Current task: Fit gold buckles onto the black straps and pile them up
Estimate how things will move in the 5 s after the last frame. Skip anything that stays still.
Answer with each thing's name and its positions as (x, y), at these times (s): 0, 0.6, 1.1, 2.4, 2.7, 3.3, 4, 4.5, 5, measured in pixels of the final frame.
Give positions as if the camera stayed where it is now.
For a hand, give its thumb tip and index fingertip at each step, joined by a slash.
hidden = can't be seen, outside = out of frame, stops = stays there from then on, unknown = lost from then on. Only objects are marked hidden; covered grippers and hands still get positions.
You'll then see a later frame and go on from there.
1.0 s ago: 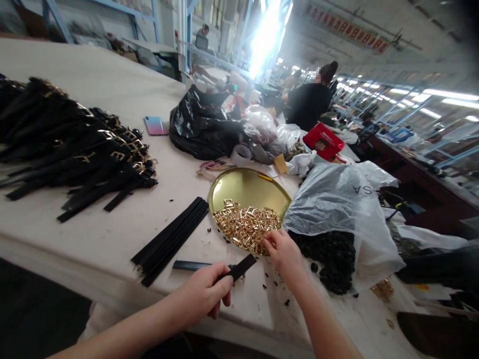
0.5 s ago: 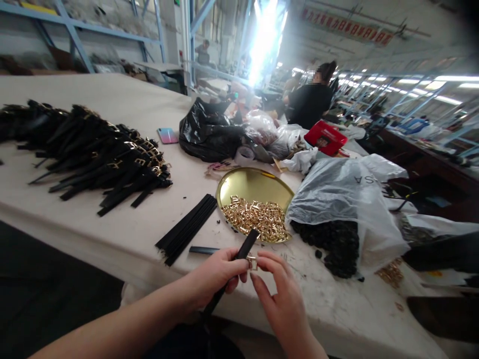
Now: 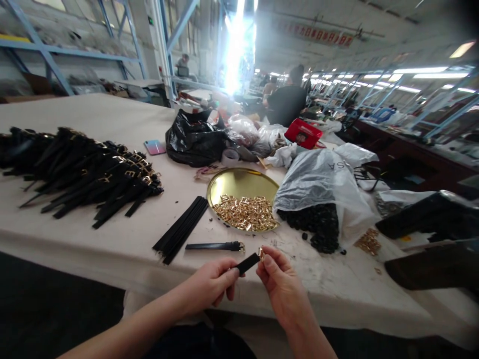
black strap: (231, 274) (235, 267) (236, 265) (237, 253) (230, 259) (224, 260) (228, 265) (231, 268) (226, 266)
gold buckle: (260, 254) (242, 266) (238, 260) hidden hidden hidden hidden (240, 261) (240, 264)
small black keeper loop: hidden hidden hidden (269, 244) (250, 255) (250, 257) (247, 263) (244, 266) (245, 270)
left hand: (240, 269)/(241, 277) (243, 265)/(239, 272) (244, 261)/(239, 275) (247, 250)/(243, 258) (242, 256)/(240, 263) (235, 256)/(233, 266) (238, 265)/(238, 274) (236, 268)/(242, 259) (239, 270)/(237, 276)
right hand: (265, 258)/(264, 251) (249, 263)/(249, 268) (245, 267)/(246, 272) (273, 240)/(269, 244) (256, 255)/(250, 251) (251, 255)/(253, 255) (250, 261)/(249, 259) (244, 265)/(244, 266) (260, 264)/(248, 266)

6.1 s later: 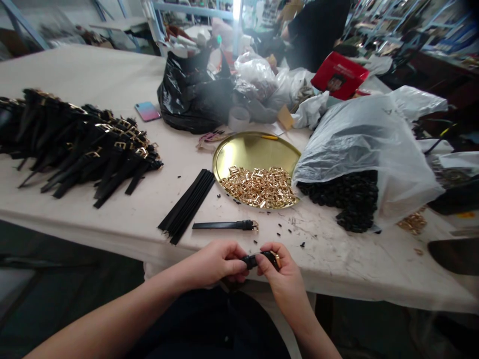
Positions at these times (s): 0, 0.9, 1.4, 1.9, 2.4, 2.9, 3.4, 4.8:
black strap: (244, 262) (230, 249) (216, 223) stops
gold buckle: (276, 259) (260, 253) (244, 217) stops
black strap: hidden hidden hidden (183, 198) (238, 238) (243, 293) (249, 249) (229, 241)
left hand: (247, 268)/(247, 268) (245, 252)/(246, 250) (205, 195)/(205, 194) (182, 181)/(184, 184) (224, 235)/(224, 231) (256, 279)/(264, 287) (261, 240)/(265, 228) (228, 224)/(226, 207)
right hand: (259, 254)/(263, 252) (260, 253)/(256, 245) (270, 240)/(269, 230) unknown

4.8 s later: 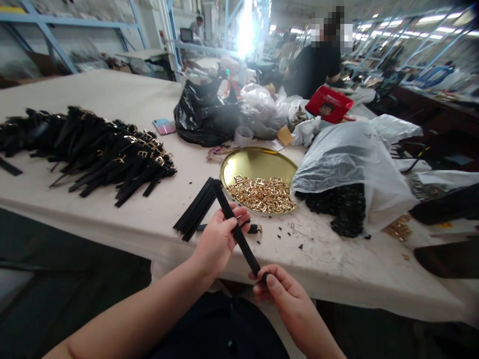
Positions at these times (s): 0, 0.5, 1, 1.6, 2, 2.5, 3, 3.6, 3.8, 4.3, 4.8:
black strap: (239, 234) (253, 287) (246, 270) (247, 271) (249, 266) (250, 268) (253, 259) (251, 263) (249, 268) (248, 258) (250, 252)
small black keeper loop: (266, 279) (288, 259) (287, 246) (283, 244) (278, 246) (275, 250) (273, 246) (272, 253) (268, 256) (265, 252) (267, 246)
left hand: (238, 219)/(236, 206) (267, 267)/(271, 263) (267, 257)/(262, 257) (264, 259)/(259, 259) (260, 261)/(257, 261) (259, 263)/(255, 266) (259, 260)/(255, 267) (256, 263)/(252, 266) (254, 267)/(249, 270) (259, 257)/(252, 267) (262, 253)/(260, 263)
right hand: (271, 275)/(262, 278) (294, 256)/(285, 255) (291, 246)/(287, 240) (280, 247)/(284, 244) (283, 247)/(283, 246) (280, 251)/(277, 251) (281, 246)/(279, 248) (275, 256)/(271, 248) (272, 262)/(265, 250) (269, 255)/(262, 242) (272, 245)/(267, 245)

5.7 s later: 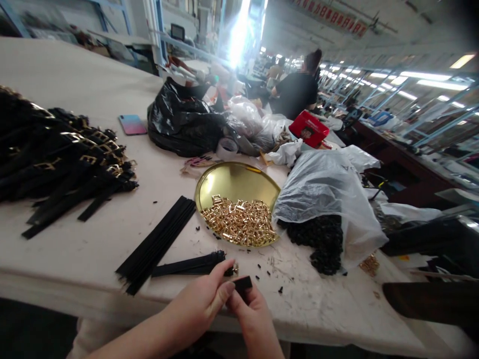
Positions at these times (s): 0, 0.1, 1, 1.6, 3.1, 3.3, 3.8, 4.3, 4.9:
black strap: (226, 287) (225, 282) (205, 279) (203, 317) (218, 286) (216, 294) (218, 319) (228, 320) (226, 314)
gold buckle: hidden hidden hidden hidden (237, 289) (239, 300) (255, 305) (234, 313) (233, 302)
left hand: (232, 283)/(234, 263) (231, 280)/(233, 260) (219, 267)/(217, 278) (231, 286)/(229, 291) (229, 289)/(232, 281) (231, 299)/(233, 293) (231, 320)/(227, 331) (233, 322)/(230, 330) (238, 312)/(230, 318)
right hand: (228, 289)/(224, 287) (230, 283)/(226, 278) (252, 229)/(251, 232) (250, 232)/(248, 232) (225, 315)/(230, 312) (233, 311)/(234, 303) (261, 314)/(259, 295) (237, 323)/(235, 319) (242, 314)/(241, 319)

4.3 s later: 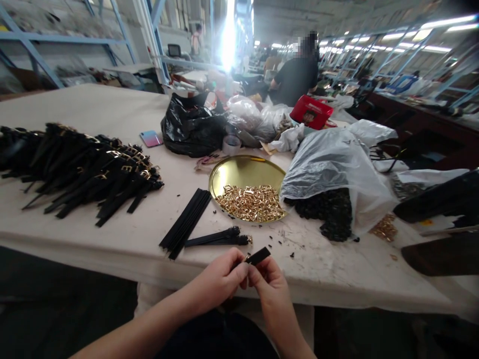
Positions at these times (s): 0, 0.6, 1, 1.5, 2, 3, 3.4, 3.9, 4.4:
black strap: (244, 266) (243, 264) (246, 260) (236, 263) (237, 255) (242, 256) (241, 266) stops
small black keeper loop: hidden hidden hidden hidden hidden (274, 251) (262, 262) (261, 258) (255, 266)
left hand: (248, 266)/(246, 273) (252, 261)/(246, 267) (255, 262)/(242, 266) (255, 267)/(245, 272) (252, 255)/(243, 263) (259, 254)/(251, 264) (255, 268)/(252, 276) (250, 267)/(257, 261) (250, 265)/(250, 255)
right hand: (251, 266)/(250, 266) (255, 264)/(255, 267) (255, 265)/(254, 267) (292, 243)/(288, 244) (308, 219)/(308, 220) (279, 251)/(273, 241) (268, 265)/(260, 250) (263, 260)/(260, 257) (261, 260)/(256, 263)

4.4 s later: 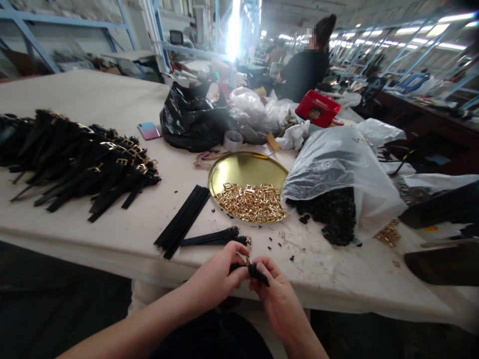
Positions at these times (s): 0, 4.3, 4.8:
black strap: (239, 267) (220, 267) (168, 225)
gold buckle: (245, 259) (241, 268) (191, 193)
small black keeper loop: (254, 270) (234, 268) (185, 199)
left hand: (249, 270)/(249, 258) (225, 277)/(229, 267) (176, 203)/(183, 194)

